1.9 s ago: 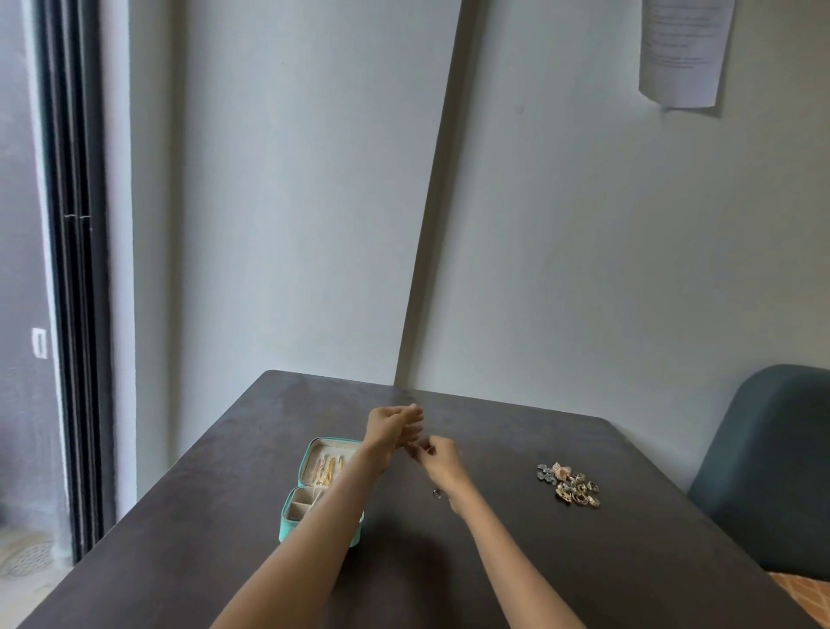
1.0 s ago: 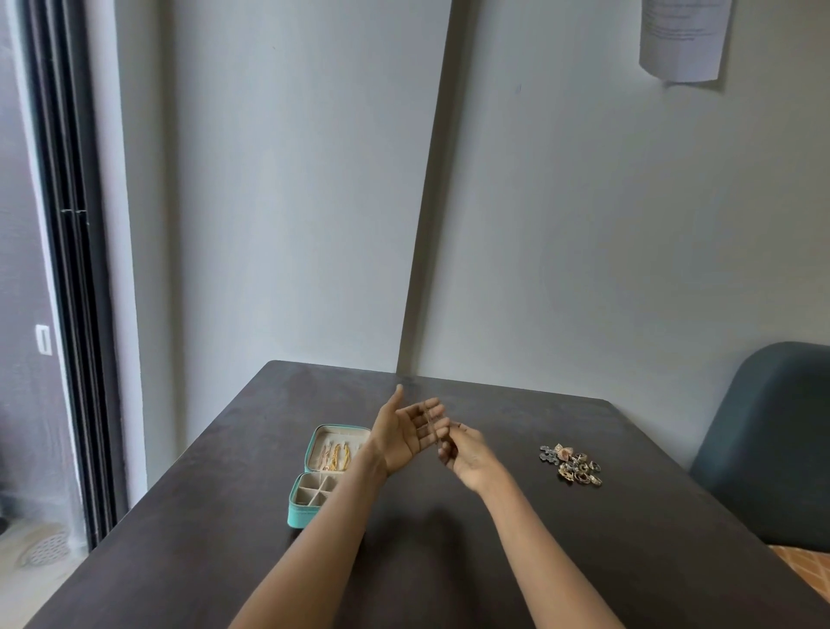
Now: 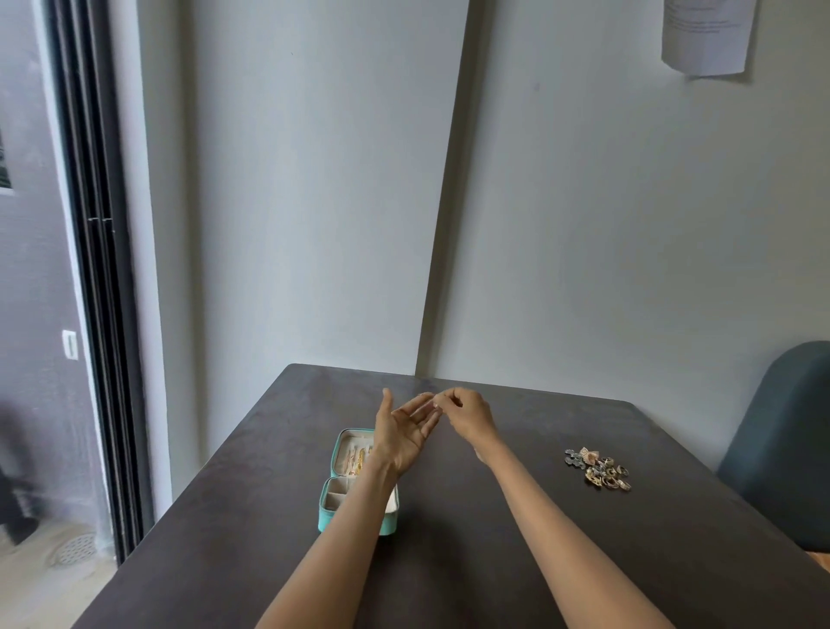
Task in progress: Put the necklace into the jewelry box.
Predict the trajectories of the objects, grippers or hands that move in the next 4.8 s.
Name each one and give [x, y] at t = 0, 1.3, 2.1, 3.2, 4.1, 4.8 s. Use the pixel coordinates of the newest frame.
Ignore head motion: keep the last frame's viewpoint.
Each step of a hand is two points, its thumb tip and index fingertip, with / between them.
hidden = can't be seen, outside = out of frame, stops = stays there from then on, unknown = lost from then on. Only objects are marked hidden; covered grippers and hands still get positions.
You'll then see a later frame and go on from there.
thin chain necklace: [437, 415] [382, 453] [381, 447] [380, 454] stops
left hand: [390, 388]/[434, 398] [340, 448]/[336, 439] [342, 444]/[341, 427] stops
right hand: [439, 396]/[433, 405] [378, 434]/[376, 444] [383, 420]/[383, 429] [402, 460]/[381, 450] [401, 465]/[381, 463] [406, 467]/[383, 464]

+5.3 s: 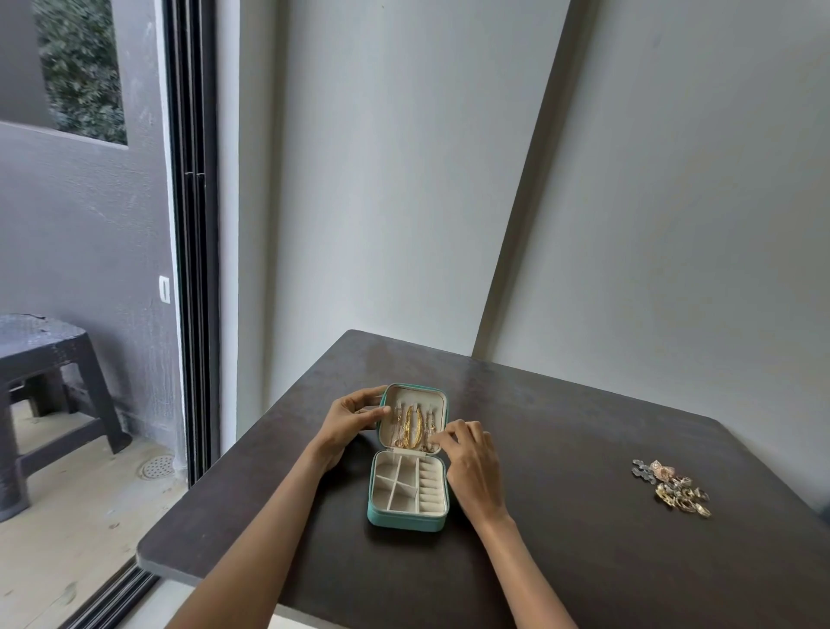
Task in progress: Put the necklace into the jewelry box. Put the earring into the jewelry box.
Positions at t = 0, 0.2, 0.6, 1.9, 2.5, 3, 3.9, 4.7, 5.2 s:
thin chain necklace: [432, 429] [431, 430] [432, 431] [445, 441] [445, 441] [445, 441] [445, 441] [445, 441] hidden
pink earring: [660, 469] [660, 469] [660, 469] [660, 469] [660, 469] [660, 469] [645, 422] [607, 388] [521, 392]
pink earring: [667, 473] [667, 473] [667, 473] [667, 473] [667, 473] [667, 473] [679, 470] [630, 421] [538, 414]
left hand: [392, 414]/[393, 394] [392, 414]/[393, 393] [391, 414]/[393, 397] [376, 384]/[391, 393] [588, 450]/[598, 445] [650, 473]/[645, 455] [640, 422]/[639, 423] [608, 385]/[606, 398] [515, 387]/[521, 392]
right hand: [454, 448]/[432, 444] [452, 446]/[431, 445] [449, 445]/[433, 448] [458, 461]/[452, 430] [620, 484]/[605, 468] [709, 513]/[702, 501] [686, 463]/[675, 455] [644, 416]/[639, 417] [537, 404]/[547, 407]

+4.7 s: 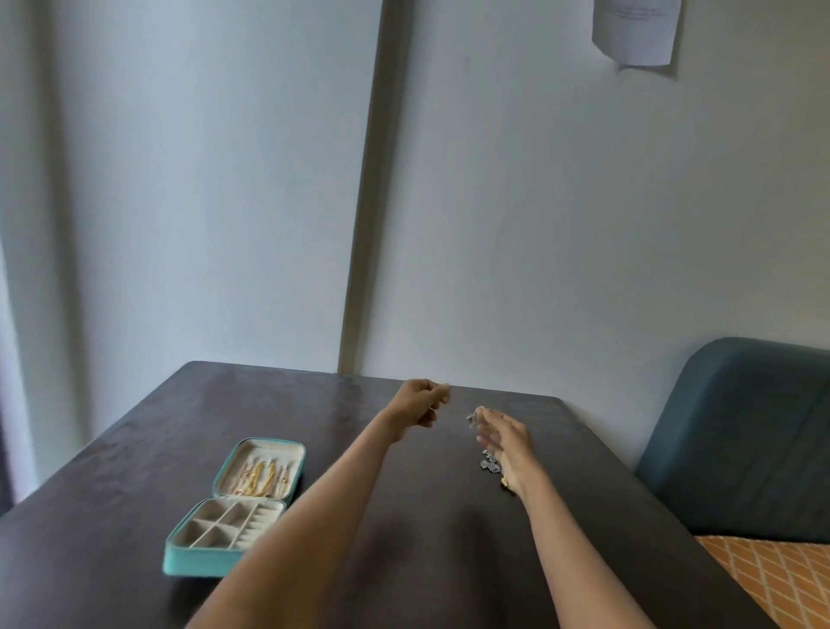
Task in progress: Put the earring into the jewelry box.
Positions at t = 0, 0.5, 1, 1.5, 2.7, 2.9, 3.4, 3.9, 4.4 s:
pink earring: [445, 392] [352, 414] [285, 437] [308, 428] [318, 414] [309, 427] [235, 493] [220, 541] [212, 556]
pink earring: [473, 419] [378, 433] [314, 429] [322, 431] [346, 422] [332, 426] [254, 493] [251, 519] [242, 547]
left hand: [448, 389]/[445, 402] [346, 408]/[357, 412] [285, 432]/[296, 432] [304, 430]/[316, 423] [315, 414]/[328, 397] [304, 428]/[320, 418] [229, 490]/[238, 482] [213, 539]/[213, 527] [198, 542]/[197, 535]
right hand: [483, 412]/[478, 414] [373, 423]/[384, 423] [309, 420]/[308, 422] [324, 419]/[310, 424] [345, 419]/[346, 400] [325, 425]/[324, 408] [255, 487]/[264, 469] [248, 515]/[257, 493] [240, 524]/[241, 512]

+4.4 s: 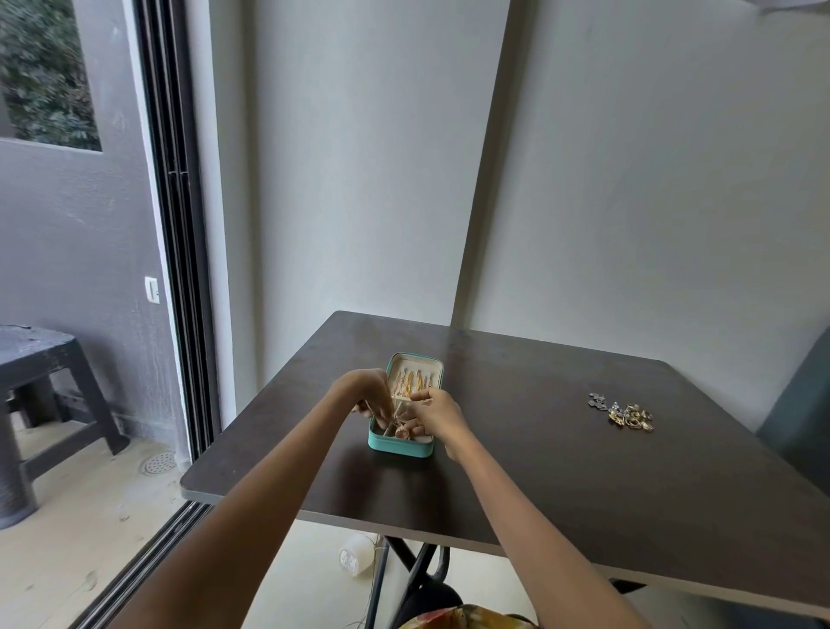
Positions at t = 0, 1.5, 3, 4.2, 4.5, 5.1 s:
gold flower earring: hidden hidden [606, 405] [598, 384] [602, 392] [612, 387]
left hand: [385, 415]/[385, 410] [389, 415]/[390, 408] [598, 411]/[608, 406] [599, 383]/[599, 381] [606, 388]/[599, 387] [612, 384]/[611, 380]
right hand: [411, 407]/[410, 400] [408, 418]/[408, 403] [634, 422]/[629, 418] [657, 405]/[652, 403] [663, 425]/[642, 419] [633, 410]/[627, 405]

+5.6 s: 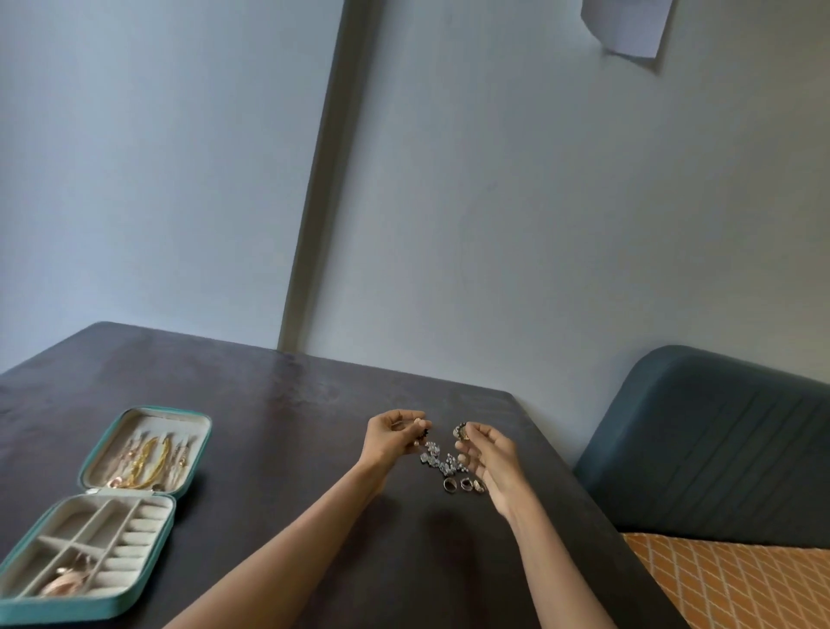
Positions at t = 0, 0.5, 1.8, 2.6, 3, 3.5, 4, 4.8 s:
gold flower earring: [423, 429] [394, 425] [225, 416] [94, 464] [74, 513] [61, 518] [73, 518] [67, 519]
gold flower earring: [460, 432] [405, 430] [247, 412] [154, 448] [117, 492] [89, 505] [74, 517] [74, 517]
left hand: [425, 424]/[425, 420] [400, 419]/[399, 415] [237, 411]/[240, 405] [109, 464]/[115, 453] [91, 498]/[102, 486] [88, 476]/[77, 488] [74, 518]/[81, 493] [197, 442]/[203, 442]
right hand: [466, 428]/[464, 429] [401, 414]/[409, 410] [259, 406]/[260, 395] [160, 437]/[162, 429] [125, 478]/[132, 466] [98, 482]/[91, 482] [137, 494]/[116, 495] [198, 456]/[196, 451]

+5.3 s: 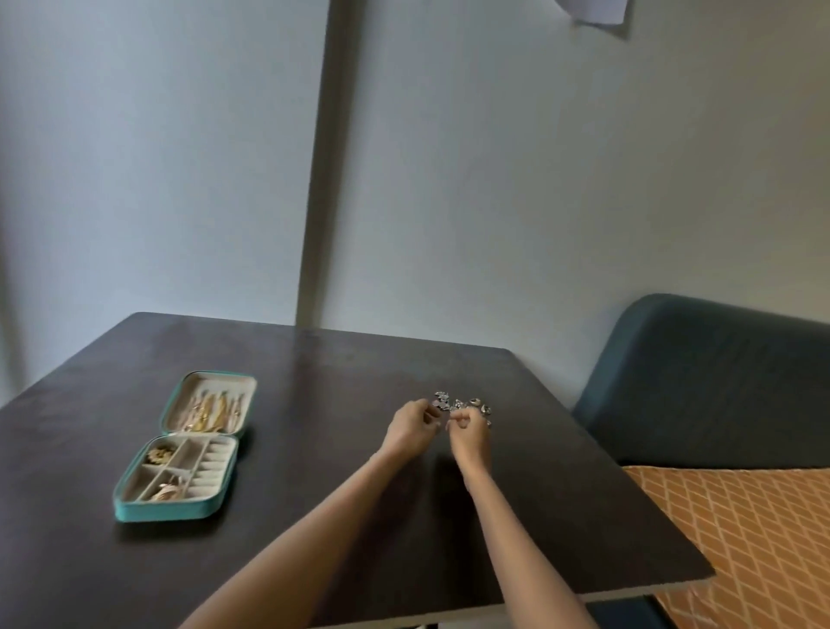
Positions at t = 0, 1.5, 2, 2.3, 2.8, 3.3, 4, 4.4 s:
ornate silver earring: [441, 405] [435, 389] [423, 378] [424, 379] [429, 377] [397, 374] [246, 381] [184, 434]
ornate silver earring: [442, 397] [442, 397] [442, 396] [442, 397] [444, 374] [437, 371] [284, 390] [210, 428]
left hand: [434, 424]/[436, 419] [430, 379]/[434, 382] [419, 369]/[425, 368] [418, 371]/[429, 370] [423, 376]/[428, 372] [393, 368]/[398, 363] [247, 377]/[252, 373] [188, 437]/[186, 431]
right hand: [454, 426]/[451, 419] [474, 403]/[468, 405] [444, 388]/[446, 390] [447, 391]/[447, 392] [451, 370]/[449, 374] [439, 368]/[432, 369] [280, 388]/[279, 384] [202, 430]/[210, 423]

